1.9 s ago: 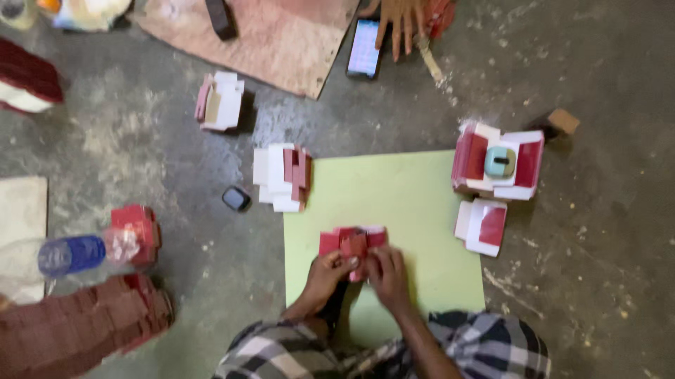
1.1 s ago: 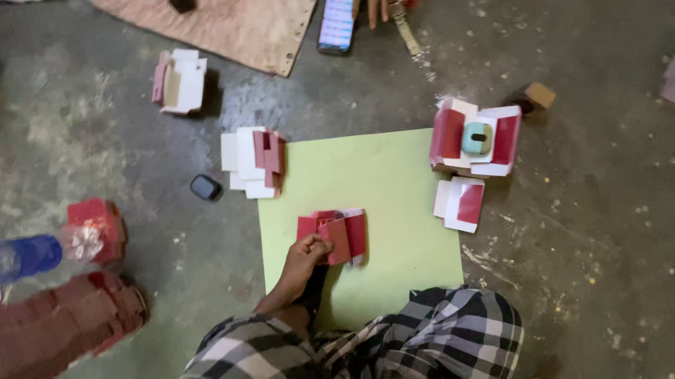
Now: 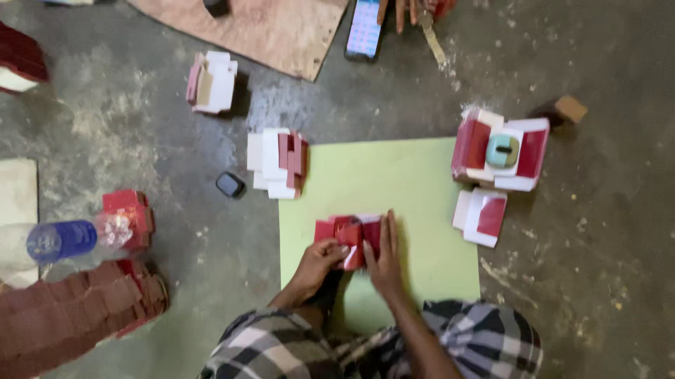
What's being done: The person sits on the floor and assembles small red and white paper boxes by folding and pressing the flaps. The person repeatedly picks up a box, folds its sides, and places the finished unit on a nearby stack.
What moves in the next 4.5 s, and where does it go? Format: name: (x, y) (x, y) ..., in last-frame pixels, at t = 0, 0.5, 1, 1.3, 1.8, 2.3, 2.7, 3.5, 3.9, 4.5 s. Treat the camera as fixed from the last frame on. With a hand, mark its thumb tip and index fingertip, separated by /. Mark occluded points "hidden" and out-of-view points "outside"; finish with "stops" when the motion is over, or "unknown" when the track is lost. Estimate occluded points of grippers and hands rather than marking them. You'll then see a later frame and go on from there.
left hand: (344, 254)/(344, 259) (342, 254)/(342, 259) (340, 260)/(340, 265) (341, 255)/(345, 256) (339, 254)/(337, 260) (339, 254)/(338, 259) (339, 256)/(339, 260) (340, 254)/(339, 259) (340, 255)/(340, 259) (356, 248)/(366, 224)
right hand: (364, 251)/(387, 224) (361, 248)/(389, 222) (359, 250)/(390, 223) (355, 249)/(386, 220) (358, 246)/(391, 219) (356, 246)/(389, 219) (356, 247)/(392, 220) (355, 247)/(393, 218) (354, 250)/(388, 219) (369, 253)/(379, 240)

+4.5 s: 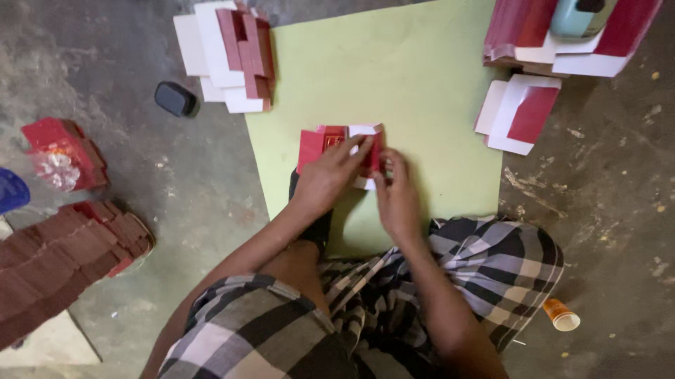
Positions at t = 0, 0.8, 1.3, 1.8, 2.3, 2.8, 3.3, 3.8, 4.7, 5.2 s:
bundle of red and white box blanks: (344, 152) (339, 153) (350, 153) (351, 150) (361, 156) (360, 155) (343, 153) (355, 168) (356, 155) (356, 164)
left hand: (359, 168)/(369, 136) (358, 149)/(339, 130) (355, 157)/(348, 127) (357, 156)/(354, 128) (357, 156)/(355, 122) (349, 170)/(358, 170) (329, 169)/(337, 158) (342, 169)/(343, 162) (341, 180)/(345, 180) (342, 179)/(347, 179)
right hand: (377, 171)/(389, 152) (398, 154)/(371, 165) (379, 157)/(396, 135) (388, 155)/(387, 143) (385, 172)/(384, 160) (357, 192)/(359, 182) (388, 182)/(386, 173) (360, 176)/(381, 137) (363, 163)/(410, 128) (360, 170)/(408, 129)

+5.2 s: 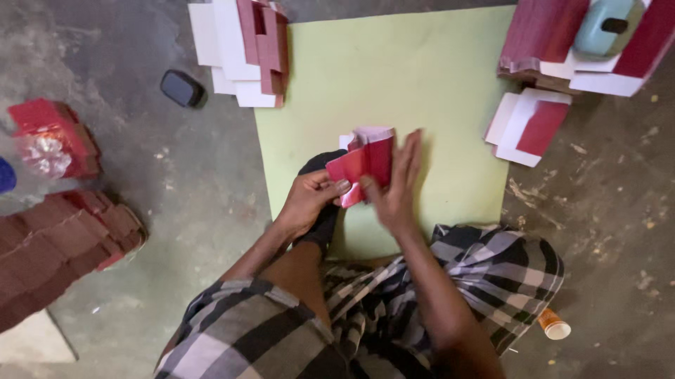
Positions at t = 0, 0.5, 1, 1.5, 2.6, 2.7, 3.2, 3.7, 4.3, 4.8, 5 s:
bundle of red and white box blanks: (361, 164) (360, 154) (359, 167) (358, 154) (362, 164) (363, 163) (363, 166) (363, 155) (365, 157) (361, 151) (363, 150)
left hand: (345, 179)/(350, 178) (344, 179)/(345, 183) (345, 180)/(348, 183) (343, 182)/(346, 185) (344, 176)/(348, 160) (342, 174)/(345, 162) (337, 173)/(339, 173) (340, 176)/(345, 174) stops
right hand: (365, 171)/(415, 131) (366, 162)/(416, 126) (356, 179)/(409, 134) (369, 161)/(420, 128) (378, 196)/(382, 169) (385, 221)/(386, 217) (371, 182)/(367, 165) (371, 155)/(425, 121) (358, 170)/(415, 124) (373, 157)/(426, 121) (372, 156)/(430, 122)

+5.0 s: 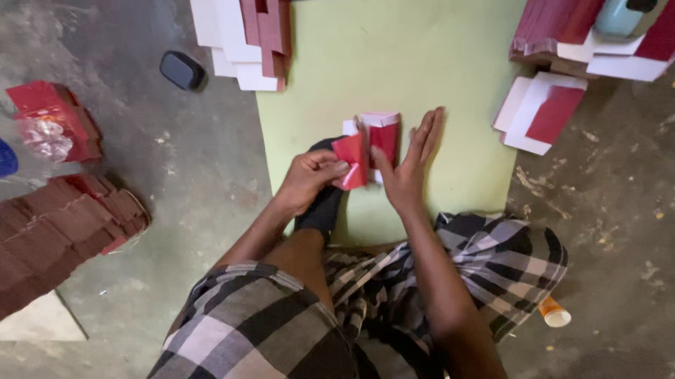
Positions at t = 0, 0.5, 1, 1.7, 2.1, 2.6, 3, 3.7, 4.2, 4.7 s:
bundle of red and white box blanks: (365, 148) (362, 157) (368, 159) (374, 158) (376, 151) (373, 150) (374, 144) (362, 154) (380, 154) (468, 140)
left hand: (341, 171)/(346, 171) (343, 172)/(346, 172) (346, 171)/(348, 173) (360, 169)/(356, 147) (380, 185)/(396, 125) (375, 186)/(387, 115) (378, 183)/(378, 107) (357, 155)/(353, 151) (375, 168)/(395, 137) (446, 152)/(441, 141)
right hand: (374, 154)/(433, 120) (369, 159)/(424, 120) (369, 158)/(417, 117) (385, 166)/(411, 132) (391, 173)/(394, 166) (372, 142)/(382, 136) (368, 148)/(379, 135) (414, 169)/(380, 176) (394, 168)/(395, 154) (523, 170)/(533, 147)

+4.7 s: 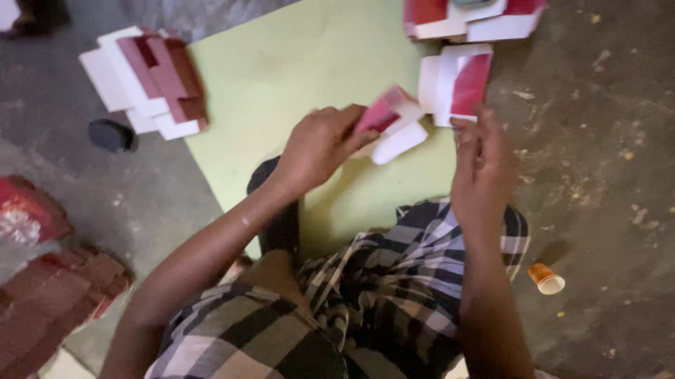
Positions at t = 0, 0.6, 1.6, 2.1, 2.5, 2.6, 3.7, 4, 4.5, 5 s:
bundle of red and white box blanks: (390, 124) (446, 83) (392, 96) stops
bundle of red and white box blanks: (131, 72) (131, 72) (156, 67) (188, 152) (298, 209) (300, 206) (316, 156) (318, 151) (313, 155) (283, 166)
left hand: (370, 141)/(365, 132) (415, 88)/(395, 72) (151, 36)/(139, 47) (158, 135)/(167, 139) (275, 191)/(272, 158) (287, 188)/(296, 167) (298, 148)/(289, 115) (301, 147)/(275, 117) (311, 173)/(322, 150) (281, 169)/(288, 161)
right hand: (453, 140)/(458, 115) (468, 117)/(484, 88) (368, 163)/(366, 163) (242, 204)/(251, 172) (328, 187)/(319, 172) (329, 191)/(327, 164) (341, 153)/(339, 138) (342, 148)/(339, 136) (340, 161)/(345, 157) (307, 188)/(303, 180)

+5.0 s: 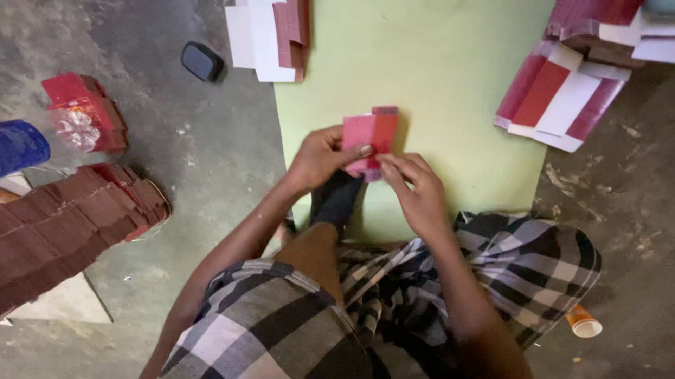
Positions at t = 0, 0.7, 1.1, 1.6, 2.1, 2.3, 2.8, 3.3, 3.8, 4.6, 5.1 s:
bundle of red and white box blanks: (370, 140) (376, 137) (371, 131) (350, 136) (363, 130) (363, 135) (372, 137) (371, 141) stops
left hand: (364, 143)/(369, 137) (393, 147)/(397, 145) (386, 153)/(391, 146) (362, 152)/(361, 149) (374, 157)/(363, 164) (370, 155)/(375, 148) (371, 154)/(375, 148) (366, 150)/(370, 142) (368, 153)/(373, 144) (367, 156)/(373, 145) (370, 157)/(374, 151)
right hand: (385, 169)/(380, 160) (399, 179)/(407, 166) (390, 179)/(390, 170) (399, 182)/(395, 173) (405, 152)/(415, 134) (404, 145)/(411, 129) (404, 146)/(414, 129) (415, 156)/(410, 141) (416, 150)/(404, 138) (406, 150)/(414, 130) (402, 150)/(409, 135)

